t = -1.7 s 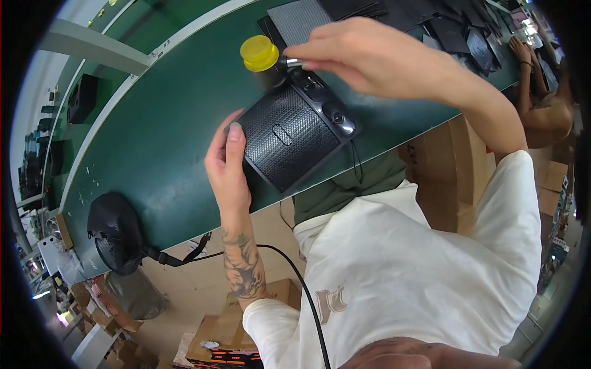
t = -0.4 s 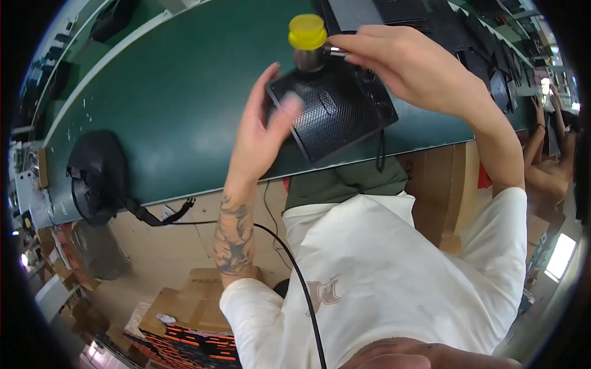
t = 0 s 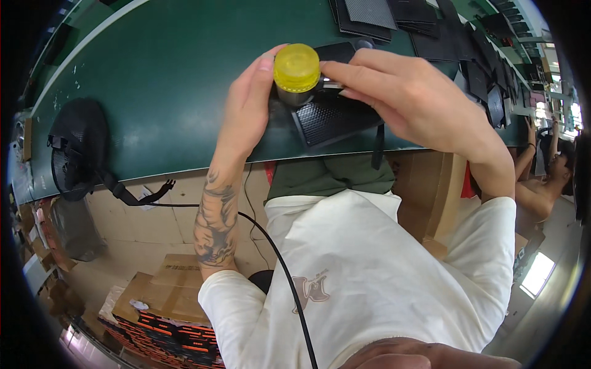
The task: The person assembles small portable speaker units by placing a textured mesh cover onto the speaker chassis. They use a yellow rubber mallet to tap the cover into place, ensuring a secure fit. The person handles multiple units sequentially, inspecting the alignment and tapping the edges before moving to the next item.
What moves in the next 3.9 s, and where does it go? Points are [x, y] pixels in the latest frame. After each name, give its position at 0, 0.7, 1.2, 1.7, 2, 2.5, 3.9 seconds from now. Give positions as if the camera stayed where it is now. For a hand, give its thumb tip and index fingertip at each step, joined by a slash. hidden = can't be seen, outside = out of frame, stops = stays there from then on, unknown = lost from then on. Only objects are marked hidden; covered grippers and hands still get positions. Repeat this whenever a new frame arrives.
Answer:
yellow-capped rubber mallet: [323, 81] [378, 112] [367, 131] [357, 102] [409, 115] [367, 48] [427, 110]
black portable speaker: [337, 111] [329, 87] [334, 90] [321, 86] [299, 96] [274, 101] hidden
left hand: [271, 61]/[289, 50] [273, 54]/[293, 56] [273, 53]/[293, 53] [261, 59]/[282, 59] [265, 69]/[275, 59] [259, 76]/[253, 50] outside
right hand: [364, 90]/[331, 66] [384, 125]/[357, 100] [379, 135]/[350, 112] [386, 113]/[366, 84] [425, 131]/[419, 107] [387, 66]/[375, 50] [410, 148]/[410, 127]

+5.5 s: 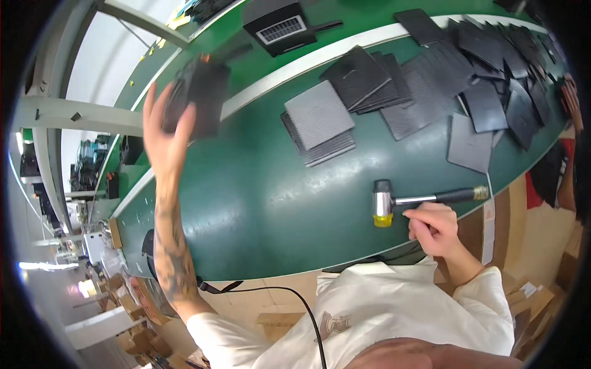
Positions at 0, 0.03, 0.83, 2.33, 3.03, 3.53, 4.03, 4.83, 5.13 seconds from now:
black portable speaker: [197, 97] [194, 109] [289, 228] [288, 251] [272, 250] [292, 238] [293, 235] [293, 238] [291, 239]
black textured mesh cover: [319, 114] [319, 114] [319, 114] hidden [303, 244] [295, 221] [297, 217] [303, 215] [302, 216]
left hand: [192, 104]/[170, 83] [189, 124]/[166, 98] [244, 209]/[257, 187] [266, 247]/[251, 213] [229, 254]/[231, 219] [244, 227]/[246, 197] [249, 226]/[248, 196] [250, 210]/[255, 193] [250, 211]/[255, 194]
right hand: [416, 219]/[407, 215] [415, 219]/[406, 215] [313, 253]/[318, 212] [321, 271]/[288, 223] [322, 280]/[274, 249] [310, 250]/[273, 235] [315, 244]/[272, 231] [301, 257]/[266, 234] [298, 260]/[264, 237]

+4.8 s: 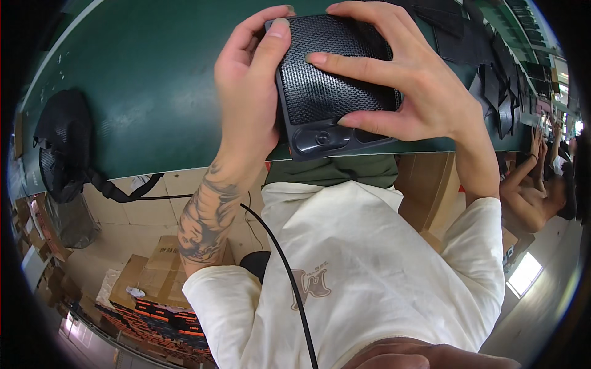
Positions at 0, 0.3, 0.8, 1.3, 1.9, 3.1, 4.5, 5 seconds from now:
yellow-capped rubber mallet: [441, 112] [441, 112] [441, 112] [441, 112] [441, 112] [441, 112] [461, 69] outside
black portable speaker: [338, 88] [337, 88] [331, 87] [322, 82] [336, 50] [357, 52] [333, 78] [336, 76]
black textured mesh cover: [337, 70] [335, 71] [332, 72] [332, 64] [318, 92] [359, 86] [330, 74] [335, 71]
left hand: [273, 25]/[284, 12] [273, 26]/[283, 12] [297, 83]/[270, 28] [288, 98]/[236, 33] [304, 118]/[249, 52] [314, 84]/[280, 22] [301, 41]/[302, 20] [305, 37]/[304, 18]
right hand: [353, 118]/[318, 57] [353, 121]/[318, 58] [347, 108]/[317, 61] [355, 103]/[375, 26] [372, 108]/[352, 77] [354, 90]/[403, 31] [458, 92]/[454, 71] [420, 16]/[405, 2]

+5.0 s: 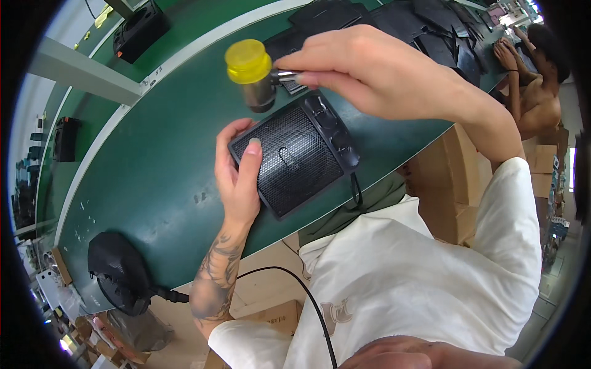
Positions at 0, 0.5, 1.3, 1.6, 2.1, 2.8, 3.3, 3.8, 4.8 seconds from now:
yellow-capped rubber mallet: [280, 77] [242, 113] [260, 108] [294, 92] [277, 153] [322, 183] [382, 128] [396, 81] [411, 107]
black portable speaker: [294, 154] [297, 164] [298, 162] [300, 155] [299, 169] [293, 150] [294, 156] [301, 151] [186, 22]
black textured mesh cover: [286, 158] [294, 162] [292, 160] [294, 153] [304, 166] [297, 140] [295, 149] [285, 154] hidden
left hand: [254, 142]/[248, 122] [265, 142]/[253, 120] [277, 174]/[247, 111] [277, 171]/[248, 109] [230, 126]/[245, 105] [253, 130]/[266, 118] [252, 128]/[265, 117] [238, 135]/[243, 114] [171, 9]/[148, 9]
right hand: [308, 85]/[294, 77] [278, 112]/[269, 109] [290, 112]/[275, 100] [320, 97]/[304, 85] [317, 145]/[279, 139] [350, 172]/[317, 159] [387, 151]/[368, 135] [407, 107]/[397, 85] [391, 153]/[391, 142]

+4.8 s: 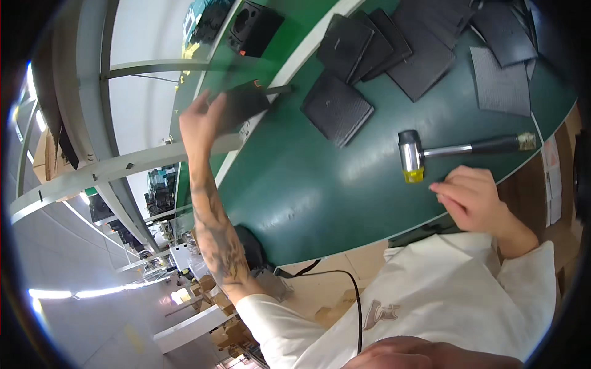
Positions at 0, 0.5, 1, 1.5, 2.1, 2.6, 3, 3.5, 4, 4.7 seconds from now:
black portable speaker: [240, 104] [207, 145] stops
black portable speaker: [256, 29] [256, 29] [250, 20] [359, 181] [353, 193] [355, 192] [356, 192] [354, 193] [354, 193] [347, 186]
black textured mesh cover: hidden hidden hidden hidden hidden [328, 100] [332, 108] [349, 88] [345, 119] [337, 120]
black textured mesh cover: hidden hidden hidden hidden hidden hidden hidden [354, 88] [349, 120] [363, 115]
left hand: [224, 98]/[210, 95] [257, 28]/[225, 5] [267, 44]/outside [381, 215]/[307, 173] [306, 179]/[312, 165] [297, 176]/[312, 167] stops
right hand: [442, 196]/[437, 188] [449, 207]/[441, 198] [450, 195]/[442, 186] [382, 202]/[385, 146] [339, 161]/[336, 140] [344, 126]/[327, 93] [340, 136]/[324, 106] [358, 83]/[355, 67] [388, 140]/[364, 122] [361, 141]/[321, 109]

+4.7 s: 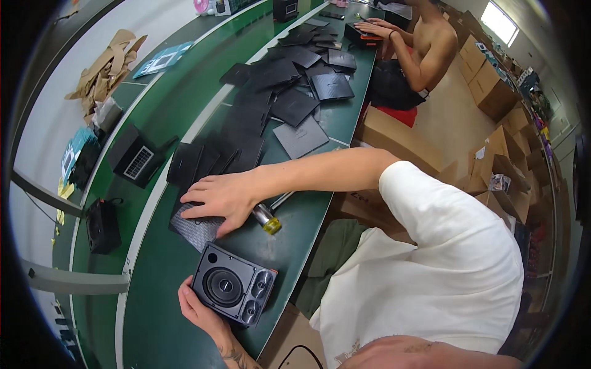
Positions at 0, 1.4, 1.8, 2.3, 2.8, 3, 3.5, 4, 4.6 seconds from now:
black portable speaker: [233, 284] [238, 304] [227, 305] [230, 299] [227, 306] [235, 289] stops
black textured mesh cover: [199, 224] [198, 306] [190, 303] [197, 309] [213, 295] [227, 289] [222, 283] stops
left hand: [183, 286]/[194, 277] [177, 315]/[170, 298] [173, 306]/[163, 291] [180, 311]/[173, 292] [165, 317]/[179, 298] [180, 290]/[209, 305] [181, 281]/[210, 297] [188, 281]/[211, 297] [227, 301]/[249, 315]
right hand: [223, 236]/[184, 216] [201, 311]/[170, 295] [221, 318]/[169, 308] [226, 320]/[186, 316] [243, 306]/[195, 302] [260, 292]/[213, 294] [253, 291]/[212, 290] [253, 286]/[210, 291] [256, 289]/[212, 292]

